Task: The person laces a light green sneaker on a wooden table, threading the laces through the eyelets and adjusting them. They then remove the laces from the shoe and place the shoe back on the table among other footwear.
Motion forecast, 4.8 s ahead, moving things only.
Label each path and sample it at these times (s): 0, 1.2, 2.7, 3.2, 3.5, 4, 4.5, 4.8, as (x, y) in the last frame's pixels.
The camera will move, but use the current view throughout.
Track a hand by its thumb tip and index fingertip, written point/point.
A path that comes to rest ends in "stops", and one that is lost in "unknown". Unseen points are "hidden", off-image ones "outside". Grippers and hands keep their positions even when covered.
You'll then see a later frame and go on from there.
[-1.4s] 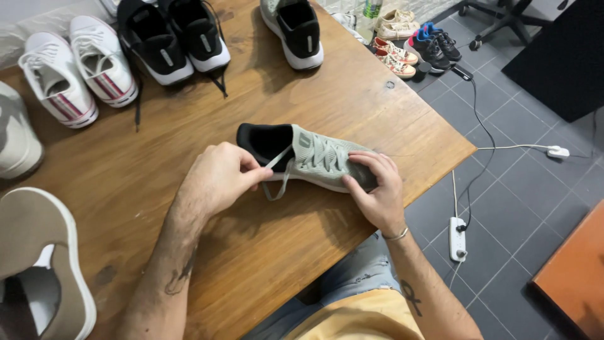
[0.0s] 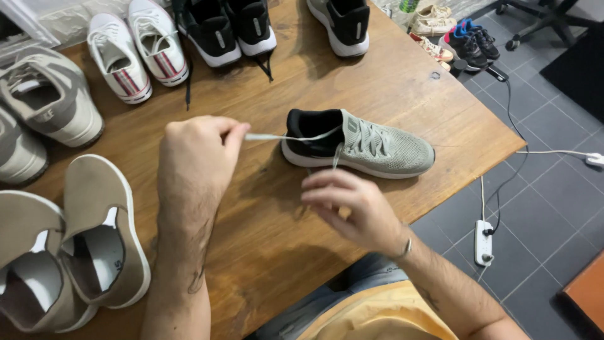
light green sneaker: (359, 144) (359, 144) (348, 170) (343, 173) (341, 170) (336, 166) stops
light green shoelace: (316, 139) (315, 140) (354, 193) (344, 195) (346, 193) (349, 190) stops
left hand: (246, 127)/(248, 134) (291, 130)/(292, 124) (320, 189)/(327, 183) (318, 203)/(323, 198) (321, 198)/(328, 194) (325, 196)/(328, 194) (322, 193)/(330, 192) (327, 194)/(333, 189)

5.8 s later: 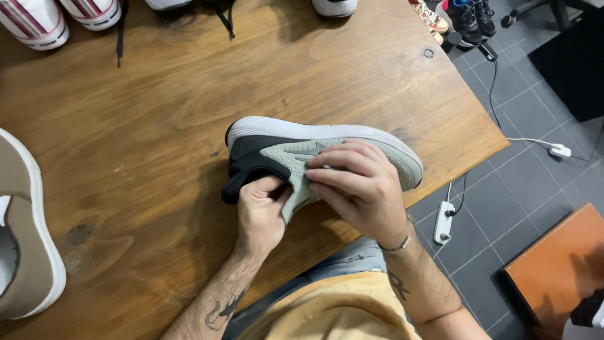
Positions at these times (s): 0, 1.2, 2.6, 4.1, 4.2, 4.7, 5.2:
light green sneaker: (307, 159) (310, 160) (303, 167) (325, 125) (323, 127) (326, 131) (330, 130)
light green shoelace: (316, 189) (326, 183) (316, 175) (330, 126) stops
left hand: (294, 191)/(301, 182) (299, 177)/(294, 167) (293, 178)/(294, 185) (305, 153)/(305, 133) (296, 152)/(301, 141) (298, 141)/(307, 143) (307, 143)/(309, 148)
right hand: (310, 184)/(307, 178) (314, 161)/(315, 157) (311, 175)/(309, 168) (336, 154)/(340, 148) (329, 156)/(334, 150) stops

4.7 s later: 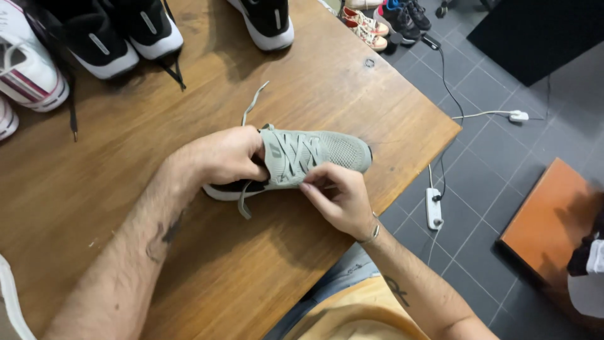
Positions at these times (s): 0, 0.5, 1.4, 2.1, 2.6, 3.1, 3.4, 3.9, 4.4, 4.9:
light green shoelace: (294, 156) (295, 153) (271, 169) (252, 181) (215, 215) (217, 215) (217, 212) (227, 206) stops
left hand: (270, 175)/(280, 173) (279, 175)/(282, 178) (253, 161)/(232, 183) (200, 191)/(198, 220) (130, 263)/(142, 285) (146, 277)/(154, 289) (151, 270)/(147, 263) (144, 261)/(149, 252) (151, 262)/(151, 257) (156, 276)/(164, 264)
right hand: (301, 184)/(303, 179) (303, 183)/(305, 178) (306, 185)/(307, 179) (298, 189)/(299, 168) (275, 224)/(273, 212) (142, 266)/(163, 287) (153, 238)/(167, 264) (155, 240)/(168, 264) (157, 239)/(170, 263) (156, 238)/(178, 262)

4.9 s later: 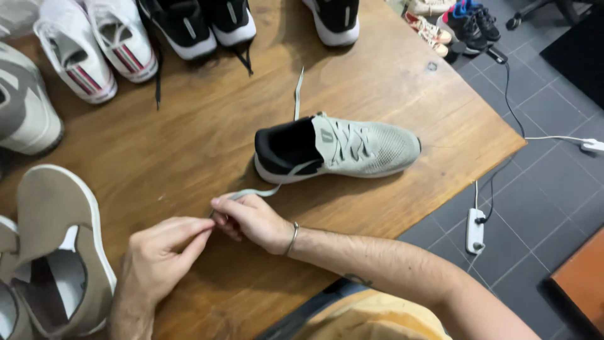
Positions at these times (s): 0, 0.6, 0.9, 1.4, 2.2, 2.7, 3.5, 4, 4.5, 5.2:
light green shoelace: (278, 187) (275, 193) (301, 133) (341, 143) (340, 144) (340, 139) (338, 141) (337, 141) stops
left hand: (208, 235)/(216, 225) (213, 202)/(227, 191) (286, 91)/(286, 98) (313, 154)/(304, 163) (314, 163)/(317, 166) (314, 160)/(315, 162) (307, 163)/(310, 165) (313, 162)/(313, 163) (308, 161)/(306, 160) (305, 161)/(307, 160)
right hand: (213, 202)/(227, 227) (244, 299)/(248, 290) (310, 276)/(311, 272) (354, 201)/(355, 201) (334, 166)/(336, 162) (334, 163)/(334, 160) (333, 164)/(334, 160) (330, 166)/(330, 163) (325, 165)/(327, 162) (324, 166)/(325, 160)

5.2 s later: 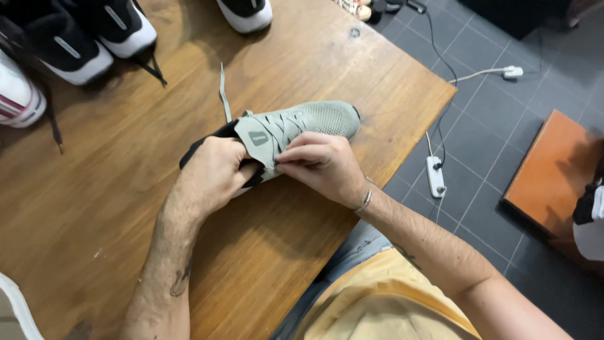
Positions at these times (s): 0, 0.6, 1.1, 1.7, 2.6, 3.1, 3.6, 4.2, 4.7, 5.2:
light green shoelace: (279, 137) (277, 136) (277, 140) (276, 134) (316, 166) (283, 143) (281, 138) (279, 154) (280, 144) (282, 139)
left hand: (257, 165)/(259, 163) (255, 163)/(256, 167) (251, 171)/(246, 167) (241, 169)/(244, 159) (269, 158)/(272, 150) (263, 162)/(259, 156) (261, 161)/(258, 158) (263, 161)/(261, 167) (276, 147)/(246, 177) (274, 152)/(263, 160)
right hand: (278, 165)/(277, 159) (275, 165)/(276, 162) (275, 169)/(275, 167) (282, 164)/(281, 164) (430, 146)/(434, 140) (297, 168)/(298, 153) (277, 172)/(288, 167) (285, 188)/(302, 191) (281, 174)/(291, 174) (285, 166)/(288, 173)

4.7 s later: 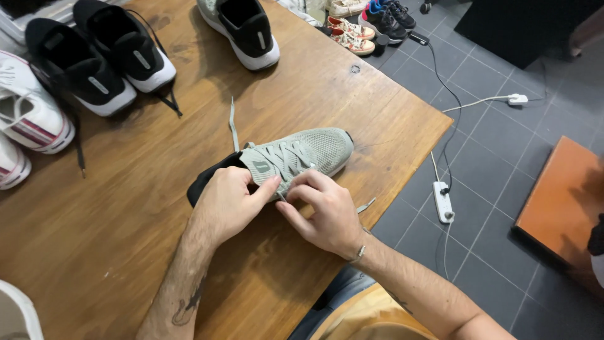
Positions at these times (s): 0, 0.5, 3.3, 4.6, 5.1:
light green sneaker: (278, 165) (277, 163) (285, 183) (241, 204) (243, 208)
light green shoelace: (281, 175) (284, 171) (287, 183) (241, 202) (238, 198)
left hand: (278, 177)/(249, 205) (276, 182)/(266, 189) (273, 213)/(282, 198) (202, 183)/(202, 214) (186, 191)/(195, 214)
right hand: (281, 204)/(291, 203) (286, 195)/(288, 203) outside (240, 164)/(259, 172) (244, 159)/(265, 168)

